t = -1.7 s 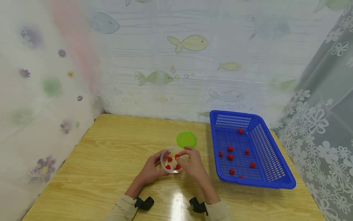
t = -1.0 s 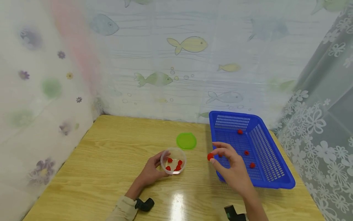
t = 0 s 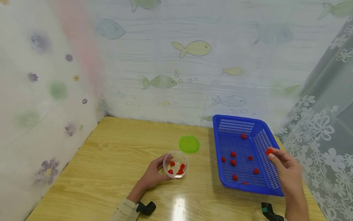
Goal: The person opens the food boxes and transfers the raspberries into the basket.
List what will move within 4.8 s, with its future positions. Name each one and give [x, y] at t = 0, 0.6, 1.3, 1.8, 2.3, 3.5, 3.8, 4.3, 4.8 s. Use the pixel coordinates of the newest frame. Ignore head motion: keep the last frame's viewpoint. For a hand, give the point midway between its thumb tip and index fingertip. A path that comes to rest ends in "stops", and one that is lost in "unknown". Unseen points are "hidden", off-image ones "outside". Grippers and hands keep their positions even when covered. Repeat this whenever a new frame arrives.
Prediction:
red raspberry: [269, 152] [260, 153] [241, 159] stops
right hand: [267, 151] [261, 152] [264, 152] [252, 149] [223, 155] [173, 160] [171, 161] [171, 165] [170, 166]

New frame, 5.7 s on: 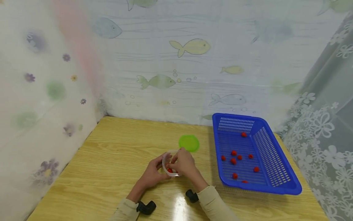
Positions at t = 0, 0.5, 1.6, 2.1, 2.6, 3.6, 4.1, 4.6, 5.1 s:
red raspberry: [168, 166] [168, 166] [172, 158] [181, 154] [204, 152] [260, 155] stops
right hand: [167, 167] [167, 166] [172, 159] [181, 156] [204, 155] [259, 155] stops

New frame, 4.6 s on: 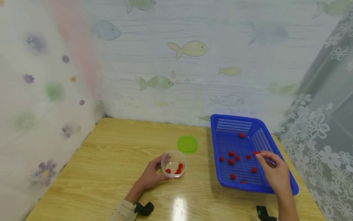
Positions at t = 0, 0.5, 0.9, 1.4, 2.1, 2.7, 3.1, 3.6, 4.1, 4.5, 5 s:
red raspberry: [256, 153] [256, 153] [257, 152] [230, 171] stops
right hand: [256, 154] [256, 154] [258, 153] [257, 152] [225, 157] [176, 168] [172, 161] [167, 166] [167, 171] stops

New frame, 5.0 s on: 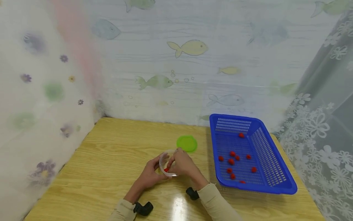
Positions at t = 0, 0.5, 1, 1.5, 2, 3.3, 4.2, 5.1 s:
red raspberry: [166, 170] [166, 167] [168, 163] [171, 160] [177, 155] [248, 143] [255, 154] [253, 158]
right hand: [166, 171] [166, 169] [167, 165] [170, 163] [177, 157] [247, 144] [255, 154] [256, 153]

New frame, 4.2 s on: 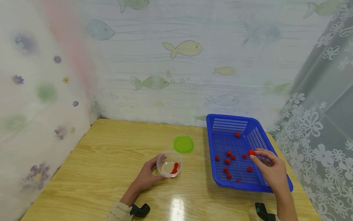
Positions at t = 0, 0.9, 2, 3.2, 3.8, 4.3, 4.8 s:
red raspberry: [252, 153] [249, 158] hidden [251, 182] stops
right hand: [251, 153] [252, 153] [227, 150] [171, 164] [174, 168] stops

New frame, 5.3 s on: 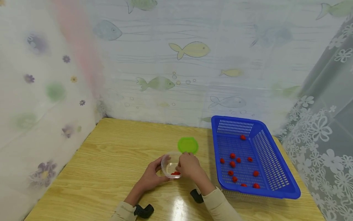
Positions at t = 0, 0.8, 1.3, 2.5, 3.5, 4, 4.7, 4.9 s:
red raspberry: hidden [193, 157] [237, 130] [241, 127] [218, 135] stops
right hand: [177, 170] [192, 156] [236, 129] [239, 125] [226, 125] [184, 150] [174, 164] [173, 165]

